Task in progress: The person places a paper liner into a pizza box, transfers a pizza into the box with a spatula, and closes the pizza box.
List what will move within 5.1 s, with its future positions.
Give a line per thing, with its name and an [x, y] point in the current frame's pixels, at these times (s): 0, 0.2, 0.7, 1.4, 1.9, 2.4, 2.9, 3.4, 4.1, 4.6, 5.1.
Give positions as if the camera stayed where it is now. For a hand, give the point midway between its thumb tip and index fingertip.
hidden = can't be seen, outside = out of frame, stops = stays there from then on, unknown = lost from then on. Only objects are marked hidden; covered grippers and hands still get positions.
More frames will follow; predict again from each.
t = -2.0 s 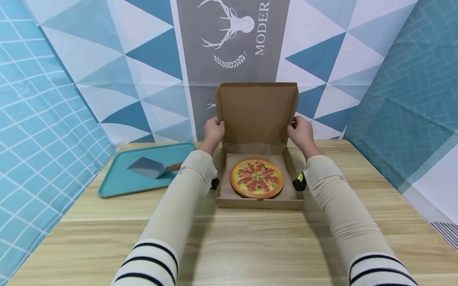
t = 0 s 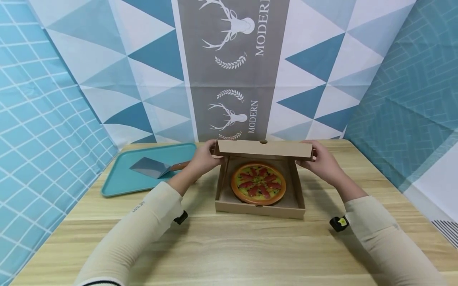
cardboard pizza box: [261, 172] [261, 172] [260, 172] [255, 167] stops
left hand: [221, 151] [220, 148] [215, 136] [211, 136] [210, 138] [211, 146] [214, 158] [217, 170] [218, 176] [218, 176] [232, 177]
right hand: [296, 153] [300, 153] [304, 144] [293, 138] [288, 139] [288, 147] [285, 159] [284, 166] [284, 171] [282, 174] [265, 171]

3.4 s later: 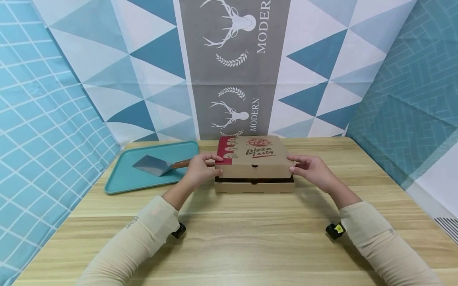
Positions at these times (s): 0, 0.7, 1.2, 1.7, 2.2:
left hand: [219, 167] [220, 174] [219, 174] [233, 174] [233, 179]
right hand: [286, 164] [285, 169] [283, 171] [267, 169] [266, 175]

